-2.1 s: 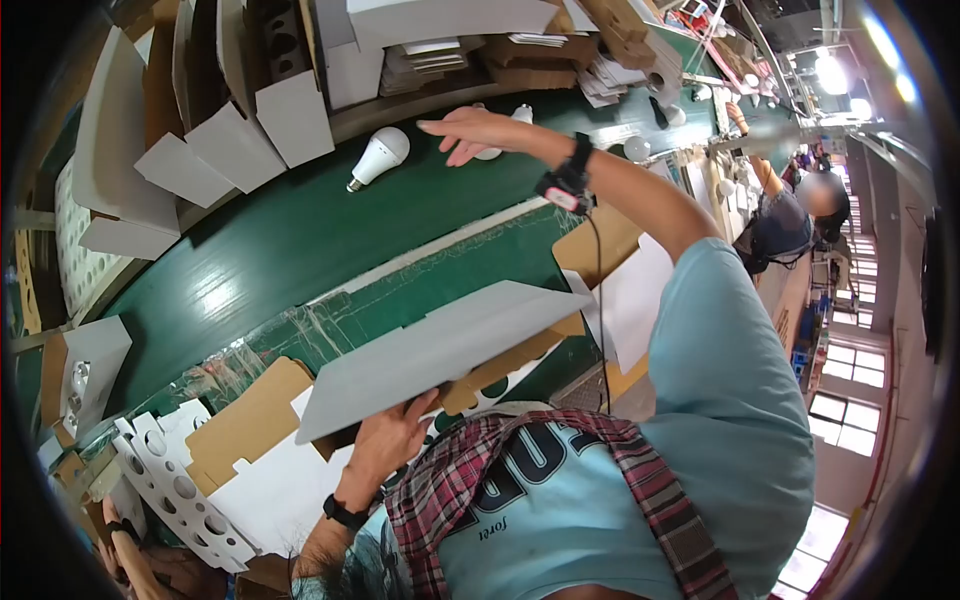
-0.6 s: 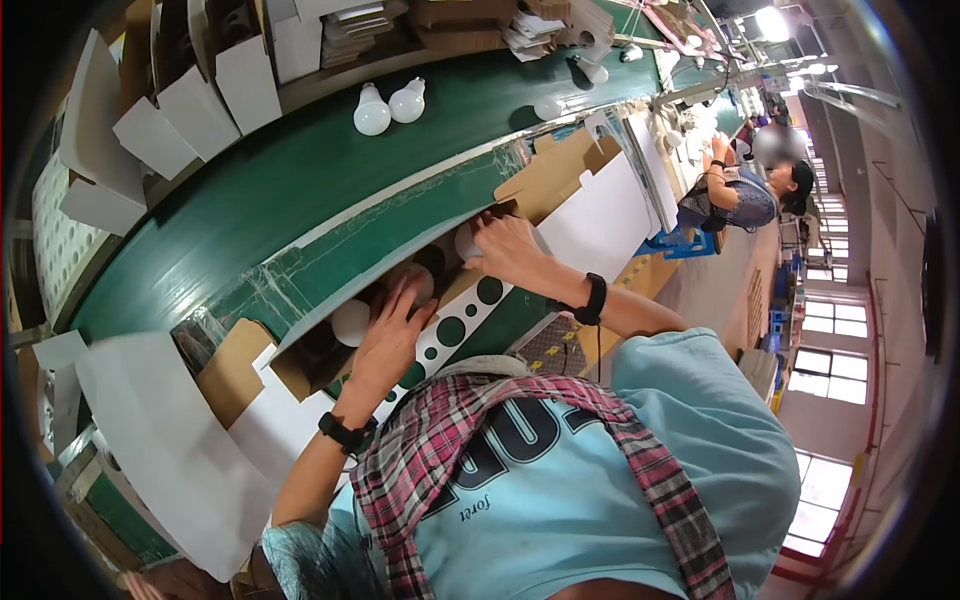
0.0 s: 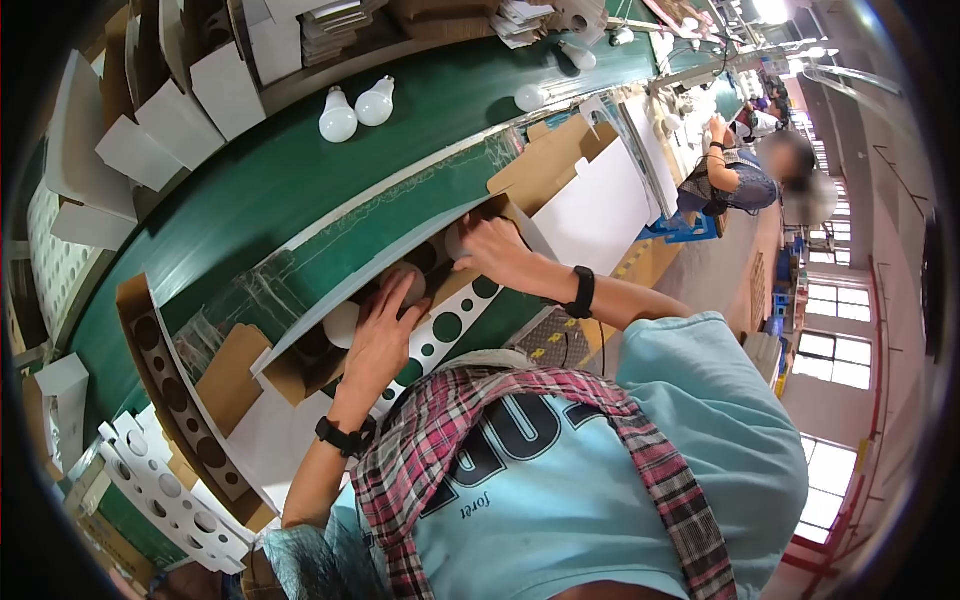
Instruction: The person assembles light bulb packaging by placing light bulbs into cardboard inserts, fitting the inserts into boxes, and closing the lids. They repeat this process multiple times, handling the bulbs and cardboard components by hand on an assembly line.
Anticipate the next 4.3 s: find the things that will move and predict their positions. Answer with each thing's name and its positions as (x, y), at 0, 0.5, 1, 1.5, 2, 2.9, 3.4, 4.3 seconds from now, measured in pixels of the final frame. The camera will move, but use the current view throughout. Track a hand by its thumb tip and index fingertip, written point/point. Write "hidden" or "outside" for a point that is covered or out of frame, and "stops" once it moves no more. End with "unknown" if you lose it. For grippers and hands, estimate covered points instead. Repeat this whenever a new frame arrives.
long white cardboard box with lid: (187, 405) (187, 405) (187, 405) (156, 424) hidden (151, 3) stops
white light bulb: (375, 102) (375, 102) (339, 118) (359, 120) (418, 122) (402, 300) (352, 340) (380, 315)
white light bulb: (338, 117) (338, 117) (338, 117) (338, 117) (338, 117) (338, 117) (338, 117) (229, 215)
left hand: (404, 325)/(423, 302) (427, 354)/(421, 317) (382, 383)/(385, 348) (173, 487)/(151, 497) unknown
right hand: (459, 267)/(473, 228) (477, 122)/(455, 121) (366, 118)/(340, 106) (400, 122)/(393, 111) (459, 132)/(435, 111) (474, 300)/(446, 300) (446, 333)/(415, 334) (442, 320)/(415, 309)

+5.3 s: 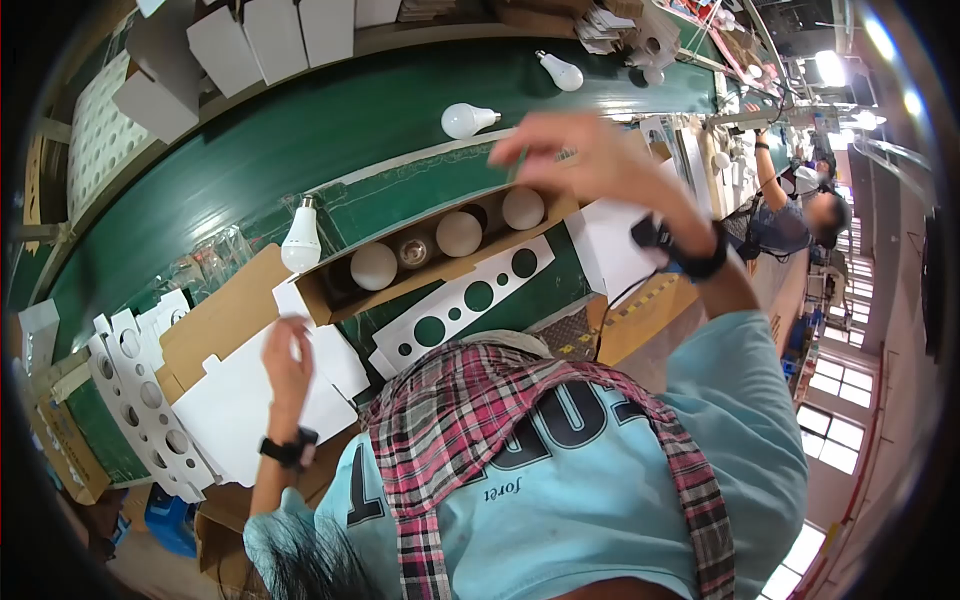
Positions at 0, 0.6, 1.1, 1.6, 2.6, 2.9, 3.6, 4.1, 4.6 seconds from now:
white cardboard insert with holes: (462, 304) (462, 304) (526, 296) (634, 344) (705, 149) (705, 83) outside (765, 208) (616, 293)
white light bulb: (466, 120) (443, 129) (586, 94) (743, 295) (580, 254) (565, 235) (431, 232) (541, 349) (482, 347)
white light bulb: (561, 70) (561, 70) (561, 70) (561, 70) (561, 70) (561, 70) (462, 94) (624, 169) (555, 253)
left hand: (299, 336)/(304, 322) (404, 355)/(410, 318) (419, 362)/(424, 319) (447, 413)/(452, 356) (542, 269)/(500, 194) (505, 207)/(489, 186) (372, 211)/(331, 227) (528, 358)/(506, 339) (483, 347)/(490, 336)
right hand: (521, 177)/(502, 160) (460, 142)/(420, 122) (611, 103)/(584, 79) (722, 333)/(766, 281) (586, 306)/(595, 220) (565, 299)/(589, 201) (443, 86)/(454, 76) (647, 186)/(640, 147) (549, 264)/(559, 242)

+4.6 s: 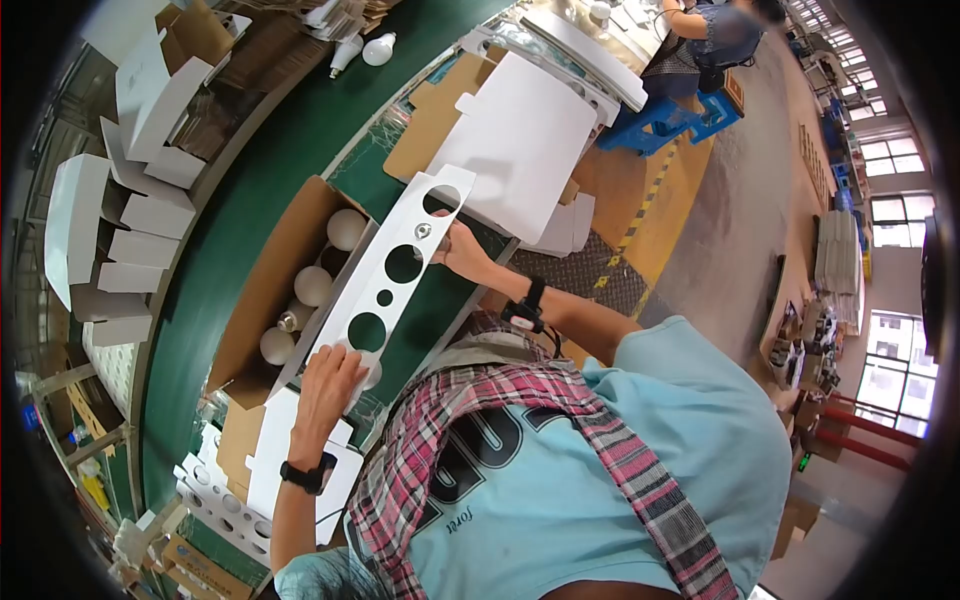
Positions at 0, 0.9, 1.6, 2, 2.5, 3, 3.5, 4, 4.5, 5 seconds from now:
long white cardboard box with lid: (293, 292) (293, 292) (293, 292) (293, 292) (293, 292) (293, 292) (293, 292) (293, 292) (293, 292) (259, 307)
white cardboard insert with holes: (398, 273) (396, 289) (291, 295) (292, 295) (303, 291) (309, 295) stops
white light bulb: (365, 372) (348, 353) hidden hidden hidden hidden hidden hidden hidden hidden
white light bulb: (426, 237) (429, 250) (314, 252) (304, 258) (321, 261) stops
left hand: (362, 373)/(356, 363) (358, 361)/(348, 352) (249, 381)/(244, 378) (254, 376)/(250, 373) (261, 375)/(257, 370) (264, 371)/(259, 356) (284, 313)/(264, 296) (280, 301)/(269, 289) (282, 305)/(272, 291) (280, 377)/(268, 364)
right hand: (420, 253)/(419, 226) (432, 249)/(422, 236) (313, 268)/(310, 254) (306, 268)/(308, 256) (316, 262)/(310, 252) (326, 262)/(322, 255) (332, 267)/(321, 259) (331, 268)/(320, 259) (332, 269)/(310, 259) (362, 245)/(357, 228)

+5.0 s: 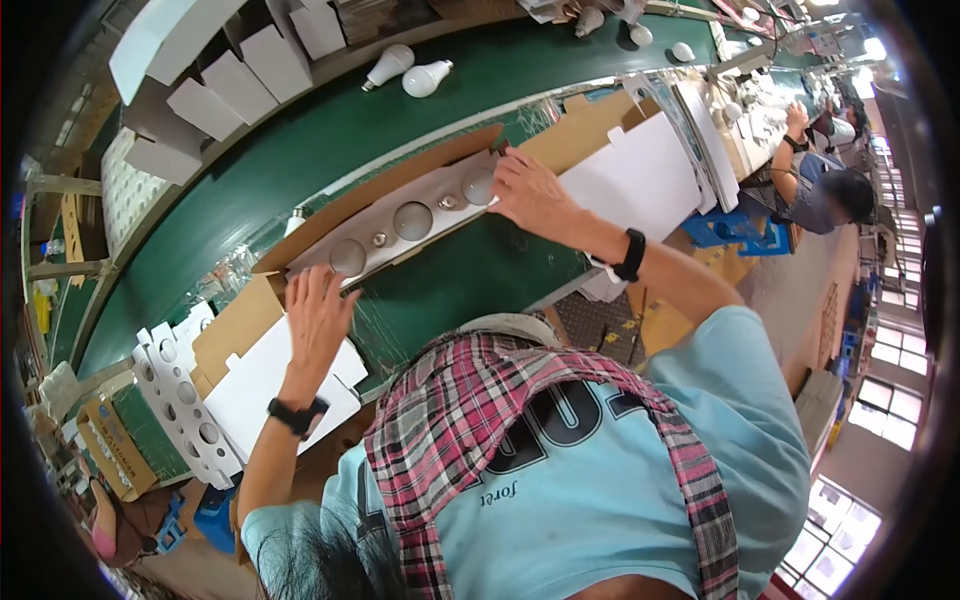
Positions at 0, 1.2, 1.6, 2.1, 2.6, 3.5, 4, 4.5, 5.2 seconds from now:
long white cardboard box with lid: (390, 214) (156, 237) (157, 259) (138, 279) stops
long white cardboard box with lid: (168, 42) (168, 42) (168, 42) (178, 19) (167, 29) (402, 206) (397, 219) (411, 212) (411, 212)
white cardboard insert with holes: (402, 226) (157, 248) (149, 268) (115, 295) stops
white light bulb: (480, 186) (195, 213) (183, 246) hidden hidden hidden hidden hidden hidden
white light bulb: (379, 238) (150, 262) (146, 281) hidden hidden hidden hidden hidden hidden
white light bulb: (295, 222) (295, 222) (210, 195) (207, 200) (345, 207) (513, 234) (390, 216) (401, 226) (373, 245)
white light bulb: (447, 201) (181, 229) (173, 258) hidden hidden hidden hidden hidden hidden
left hand: (344, 294)/(339, 274) (128, 311)/(127, 305) (94, 295)/(93, 282) (98, 98)/(95, 92) unknown
right hand: (495, 209)/(497, 191) (207, 216)/(207, 216) (221, 198)/(216, 173) (225, 217)/(203, 185) (338, 189)/(328, 198) (543, 267)/(516, 218) (405, 229)/(371, 198) (407, 249)/(383, 217) (376, 265)/(369, 238)

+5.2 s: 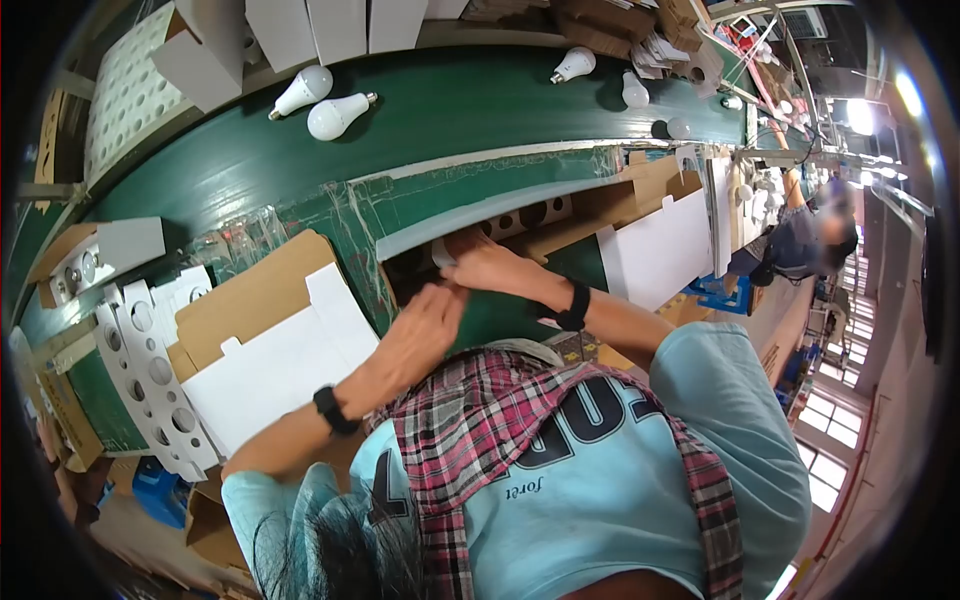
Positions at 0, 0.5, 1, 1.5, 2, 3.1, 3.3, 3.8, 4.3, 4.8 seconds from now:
white light bulb: (446, 252) (455, 247) (466, 244) stops
white light bulb: (338, 115) (320, 119) (490, 134) (588, 246) (562, 240) (534, 226) stops
white light bulb: (303, 90) (303, 90) (303, 90) (252, 112) (238, 118) (585, 303) (600, 300) (629, 256) (598, 212) (573, 214)
left hand: (437, 328)/(458, 293) (332, 119)/(289, 127) (459, 173)/(518, 58) (240, 128)/(224, 105) (250, 128)/(233, 119) (553, 339)/(571, 277) (556, 319)/(592, 272) (466, 273)/(490, 252) (457, 272)/(486, 260) (492, 227)/(521, 214)
right hand: (446, 275)/(440, 242) (459, 263)/(466, 219) (512, 188)/(521, 89) (603, 282)/(592, 219) (579, 268)/(556, 224) (613, 337)/(595, 267) (629, 338)/(610, 267) (642, 286)/(637, 244) (616, 228)/(602, 201) (577, 226)/(570, 204)

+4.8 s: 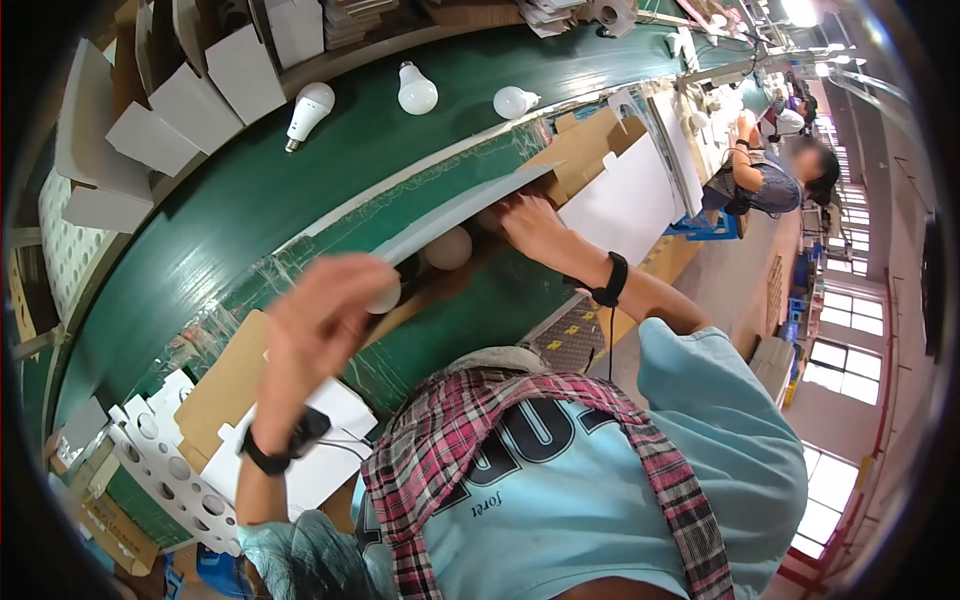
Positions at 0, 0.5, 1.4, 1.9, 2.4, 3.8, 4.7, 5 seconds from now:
brown cardboard insert with holes: hidden hidden hidden hidden hidden outside (711, 186) (616, 390)
white light bulb: (310, 112) (293, 122) (455, 278) (528, 330) (415, 280) (415, 266) stops
left hand: (363, 295)/(383, 275) (286, 154)/(268, 142) (443, 309)/(433, 297) (426, 361)/(423, 337) (367, 343)/(389, 317) (384, 344)/(392, 319) (566, 395)/(599, 355) (600, 406)/(639, 368)
right hand: (502, 226)/(488, 206) (520, 233)/(517, 201) (468, 319)/(467, 281) (591, 322)/(593, 301) (438, 292)/(427, 278) outside (775, 296)/(762, 281) (701, 366)/(691, 358)

